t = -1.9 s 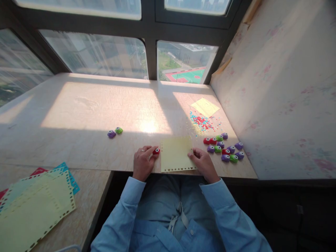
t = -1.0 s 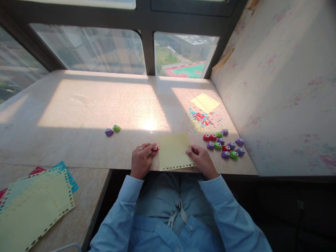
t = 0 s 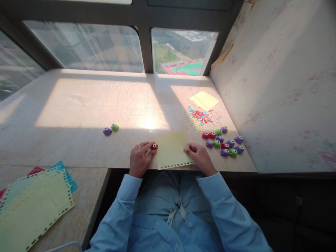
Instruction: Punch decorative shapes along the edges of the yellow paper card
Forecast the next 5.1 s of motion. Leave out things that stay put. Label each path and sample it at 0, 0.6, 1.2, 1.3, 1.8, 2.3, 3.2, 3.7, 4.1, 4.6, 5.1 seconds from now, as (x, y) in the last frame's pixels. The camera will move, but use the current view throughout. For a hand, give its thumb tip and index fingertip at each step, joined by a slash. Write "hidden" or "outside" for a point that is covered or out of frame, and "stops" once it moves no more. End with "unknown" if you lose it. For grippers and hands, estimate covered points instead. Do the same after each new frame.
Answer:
left hand: (154, 149)/(155, 143) (151, 144)/(151, 141) (156, 151)/(155, 144) (154, 150)/(154, 143) (155, 149)/(156, 144) (155, 148)/(156, 143) (149, 139)/(147, 137) (156, 135)/(148, 146) (160, 139)/(151, 144) (159, 141)/(152, 141) (157, 142)/(155, 143)
right hand: (184, 148)/(182, 150) (186, 142)/(189, 140) (169, 152)/(168, 144) (169, 151)/(168, 144) (169, 151)/(168, 144) (169, 151)/(169, 144) (181, 140)/(178, 136) (187, 136)/(183, 136) (188, 135)/(183, 137) (187, 137)/(182, 139) (185, 138)/(181, 142)

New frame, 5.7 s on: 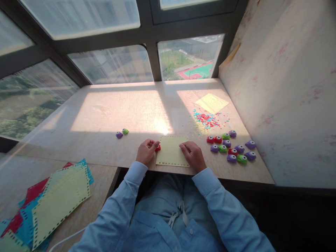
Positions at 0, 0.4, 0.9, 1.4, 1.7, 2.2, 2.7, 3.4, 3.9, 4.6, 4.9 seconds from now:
red craft punch: (158, 148) (158, 147) (151, 147) (151, 146) (157, 150) (162, 156) (163, 157) (163, 155) (171, 154) (192, 153) (194, 149)
left hand: (160, 141)/(157, 146) (161, 149)/(159, 144) (151, 149)/(153, 144) (152, 146)/(153, 144) (155, 149)/(159, 147) (161, 152)/(165, 155) (163, 153)/(166, 157) (163, 151)/(166, 154) (174, 152)/(173, 152) (191, 167)/(194, 154) (179, 151)/(181, 145)
right hand: (182, 145)/(180, 148) (174, 152)/(176, 143) (173, 154)/(174, 146) (178, 148)/(177, 144) (179, 153)/(176, 150) (168, 158)/(165, 158) (169, 159)/(166, 160) (194, 143)/(195, 138) (189, 153)/(189, 152) (190, 154)/(192, 147) (196, 148)/(196, 144)

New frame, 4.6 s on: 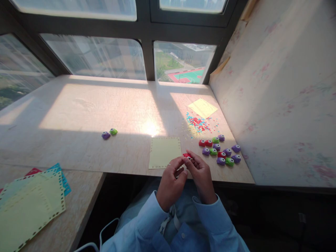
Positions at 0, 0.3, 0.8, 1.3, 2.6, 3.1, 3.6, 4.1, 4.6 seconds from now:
red craft punch: (187, 157) (188, 152) (186, 150) (183, 149) (181, 148) (180, 150) stops
left hand: (186, 171)/(189, 158) (174, 154)/(175, 149) (181, 162)/(177, 149) stops
right hand: (185, 158)/(186, 151) (190, 151)/(190, 147) (190, 150)/(183, 146) (187, 149)/(181, 147) (184, 147)/(178, 145) (182, 150)/(178, 148) stops

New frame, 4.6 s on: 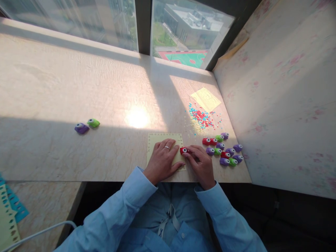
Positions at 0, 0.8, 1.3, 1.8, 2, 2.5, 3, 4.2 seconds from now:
left hand: (184, 163)/(179, 148) (184, 163)/(179, 149) (184, 163)/(180, 149) (181, 160)/(180, 150) (180, 160)/(179, 150) (181, 160)/(179, 149) (180, 160)/(179, 148) (152, 169)/(152, 155)
right hand: (186, 153)/(184, 148) (186, 151)/(184, 148) (187, 150)/(188, 145) (182, 146)/(187, 148) stops

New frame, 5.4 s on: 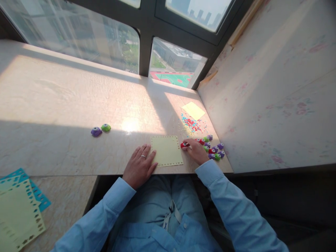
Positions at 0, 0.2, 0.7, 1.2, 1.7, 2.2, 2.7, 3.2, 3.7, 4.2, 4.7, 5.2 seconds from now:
yellow paper card with punched edges: (166, 150) (166, 150) (166, 150) (166, 150) (165, 150) (165, 151) (166, 151) (167, 151) (168, 152) (160, 158) (157, 161) (157, 162)
red craft punch: (184, 146) (187, 142) (193, 145) (200, 151) stops
left hand: (156, 163)/(156, 152) (156, 163)/(156, 152) (156, 163)/(156, 152) (156, 163)/(156, 151) (156, 163)/(156, 152) (156, 163)/(156, 152) (156, 163)/(156, 152) (156, 163)/(156, 152) (166, 147)/(169, 136) (170, 140)/(170, 135) (169, 142)/(170, 137) (170, 143)/(169, 139)
right hand: (185, 148)/(182, 144) (186, 143)/(184, 139) (191, 146)/(189, 144) (197, 152)/(197, 147) (181, 150)/(178, 147) (178, 152)/(178, 148) (178, 150)/(177, 147) (180, 146)/(179, 143) (179, 147)/(179, 144) (174, 149)/(171, 147) (171, 152)/(169, 149) (172, 153)/(169, 151)

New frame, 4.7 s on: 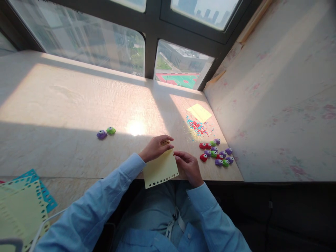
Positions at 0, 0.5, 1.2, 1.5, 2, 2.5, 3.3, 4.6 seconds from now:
left hand: (173, 146)/(174, 141) (174, 148)/(173, 143) (173, 150)/(178, 149) (174, 152)/(175, 155) (172, 151)/(173, 155) (170, 146)/(170, 151) (166, 152)/(164, 148) (110, 134)/(108, 126)
right hand: (175, 157)/(173, 153) (176, 158)/(173, 156) (176, 158)/(174, 157) (176, 158)/(173, 156) (175, 158)/(172, 158) (177, 159)/(175, 160) (195, 146)/(195, 148) (185, 161)/(182, 160)

